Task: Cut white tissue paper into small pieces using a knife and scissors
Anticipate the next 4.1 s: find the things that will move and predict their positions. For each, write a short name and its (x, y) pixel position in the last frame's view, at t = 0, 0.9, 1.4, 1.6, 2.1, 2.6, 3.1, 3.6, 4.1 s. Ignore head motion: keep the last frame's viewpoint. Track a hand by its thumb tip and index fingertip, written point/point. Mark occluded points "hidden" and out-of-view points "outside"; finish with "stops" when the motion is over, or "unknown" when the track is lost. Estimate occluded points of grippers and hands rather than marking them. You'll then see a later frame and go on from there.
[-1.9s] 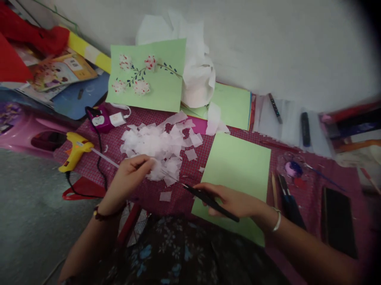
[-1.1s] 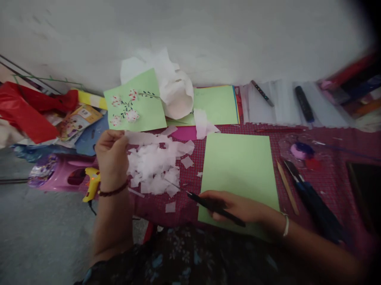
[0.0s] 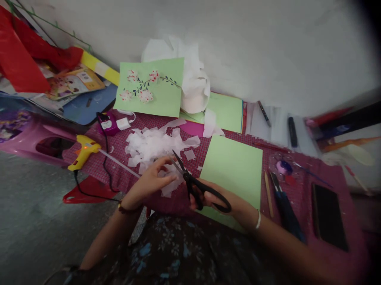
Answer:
black-handled scissors: (190, 180) (227, 201) (223, 200) (211, 196) (198, 186) (199, 176) (199, 186) (199, 182) (199, 188)
long white tissue strip: (171, 176) (187, 172) (186, 173) (181, 176) (171, 171) (173, 165) (175, 168) stops
left hand: (174, 175)/(176, 163) (186, 172)/(185, 166) (190, 172)/(187, 166) (185, 176)/(186, 160) (173, 169)/(173, 147) (176, 172)/(174, 175) (179, 172)/(177, 175) (172, 172)/(171, 176) (176, 171)/(173, 176)
right hand: (206, 195)/(189, 192) (238, 223)/(221, 202) (232, 226)/(218, 199) (219, 221)/(206, 195) (198, 203)/(192, 186) (205, 192)/(198, 180) (206, 203)/(195, 188) (208, 199)/(197, 188) (202, 206)/(192, 188)

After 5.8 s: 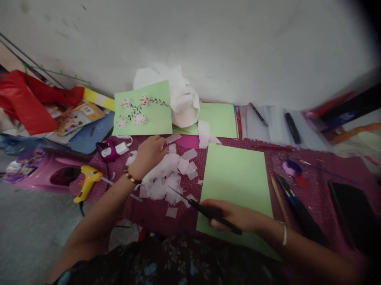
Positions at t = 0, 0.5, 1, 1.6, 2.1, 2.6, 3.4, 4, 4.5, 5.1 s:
black-handled scissors: (199, 207) (209, 204) (199, 220) (196, 214) (194, 208) (198, 217) (196, 207) (196, 212) (198, 204) (199, 211)
white tissue strip: (171, 139) (158, 143) (165, 193) (168, 200) (162, 196) (164, 203) (163, 199) (168, 197) (165, 190) (156, 192)
left hand: (166, 148)/(165, 148) (165, 148)/(162, 147) (161, 213)/(167, 195) (165, 217)/(169, 212) (161, 200)/(162, 204) (166, 207)/(168, 206) (162, 205)/(160, 206) (171, 201)/(169, 203) (163, 200)/(161, 203) (156, 198)/(156, 199)
right hand: (208, 226)/(196, 211) (224, 232)/(200, 203) (218, 249)/(194, 224) (205, 238)/(189, 214) (204, 235)/(191, 210) (207, 248)/(190, 213) (206, 231)/(192, 204) (201, 235)/(189, 211) (207, 224)/(195, 202) (208, 234)/(194, 210)

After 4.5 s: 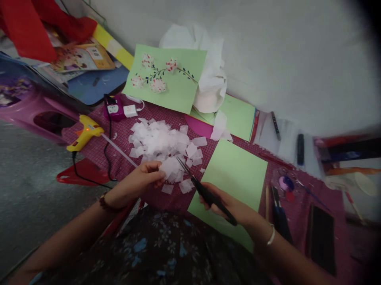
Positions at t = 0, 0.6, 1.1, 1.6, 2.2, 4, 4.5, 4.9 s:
black-handled scissors: (201, 188) (199, 195) (197, 196) (205, 206) (216, 206) (197, 209) (200, 207) (200, 204)
white tissue strip: (169, 167) (161, 166) (169, 175) hidden hidden hidden hidden hidden
white tissue strip: hidden hidden hidden hidden (189, 131) (166, 178) (175, 184) (174, 183)
left hand: (167, 175)/(164, 177) (163, 171)/(162, 173) (172, 181)/(165, 185) (164, 156)/(167, 148) (187, 136)/(183, 135) (165, 190)/(172, 194) (173, 189)/(165, 203) (174, 189)/(168, 198)
right hand: (210, 209)/(195, 186) (207, 217)/(192, 193) (201, 214)/(189, 195) (211, 228)/(195, 202) (239, 235)/(207, 211) (203, 241)/(188, 201) (205, 235)/(192, 200) (205, 224)/(192, 201)

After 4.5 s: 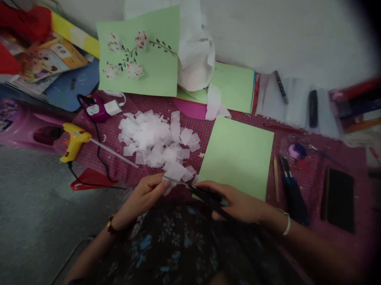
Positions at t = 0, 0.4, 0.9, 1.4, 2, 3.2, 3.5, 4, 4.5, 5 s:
black-handled scissors: (201, 194) (201, 190) (206, 188) (205, 181) (202, 192) (200, 188) (199, 188) (209, 190) (198, 190) (205, 192)
white tissue strip: (172, 176) (172, 174) (164, 170) (164, 167) (170, 173) (170, 172) (171, 172) (162, 165) (170, 168) hidden
left hand: (170, 181)/(165, 196) (172, 180)/(168, 190) (163, 176)/(163, 179) (163, 177)/(165, 178) (169, 179)/(170, 184) (165, 177)/(164, 180) (167, 177)/(166, 178) (160, 172)/(156, 170) (167, 174)/(163, 161) (157, 152)/(157, 145)
right hand: (209, 221)/(192, 188) (208, 210)/(193, 189) (215, 215)/(200, 186) (213, 206)/(199, 181) (206, 215)/(192, 190) (207, 210)/(192, 188) (204, 208)/(191, 187) (215, 213)/(200, 186) (202, 210)/(190, 191) (215, 215)/(199, 198)

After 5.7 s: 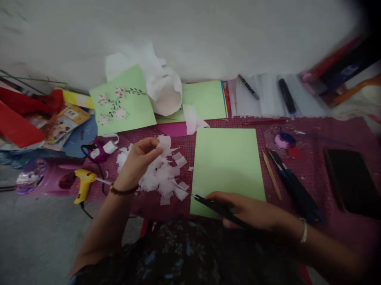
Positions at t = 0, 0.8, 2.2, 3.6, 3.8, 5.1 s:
black-handled scissors: (208, 203) (183, 209) (183, 201) (188, 201) (188, 199) (189, 202)
white tissue strip: (164, 146) (147, 192) (154, 186) (158, 186) (157, 186) (160, 187)
left hand: (164, 150)/(160, 151) (144, 200)/(141, 203) (156, 190)/(155, 195) (159, 190)/(159, 194) (158, 189)/(158, 194) (161, 197)/(161, 175)
right hand: (219, 229)/(202, 205) (190, 236)/(176, 211) (187, 223)/(178, 202) (194, 224)/(182, 200) (191, 217)/(184, 201) (195, 223)/(187, 206)

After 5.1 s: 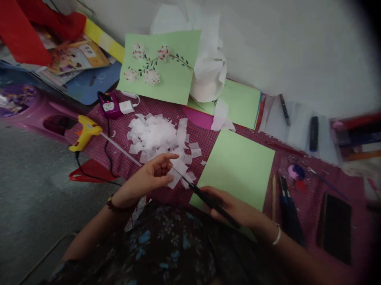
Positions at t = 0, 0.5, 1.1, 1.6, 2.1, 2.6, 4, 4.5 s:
black-handled scissors: (201, 193) (200, 193) (213, 202) (228, 187) (204, 210) (195, 203) (206, 198) (211, 208)
white tissue strip: (182, 132) (182, 132) (188, 126) (187, 145) (175, 175) (169, 174) (181, 179) hidden
left hand: (175, 178)/(179, 157) (175, 175)/(178, 159) (183, 140)/(188, 143) (188, 139)/(183, 136) (176, 178)/(166, 179) (169, 182)/(168, 159) (176, 189)/(190, 156) (175, 153)/(179, 147)
right hand: (206, 215)/(194, 196) (203, 212)/(193, 196) (224, 226)/(205, 203) (243, 225)/(216, 192) (210, 239)/(194, 207) (196, 228)/(187, 203) (214, 222)/(198, 197) (222, 236)/(204, 205)

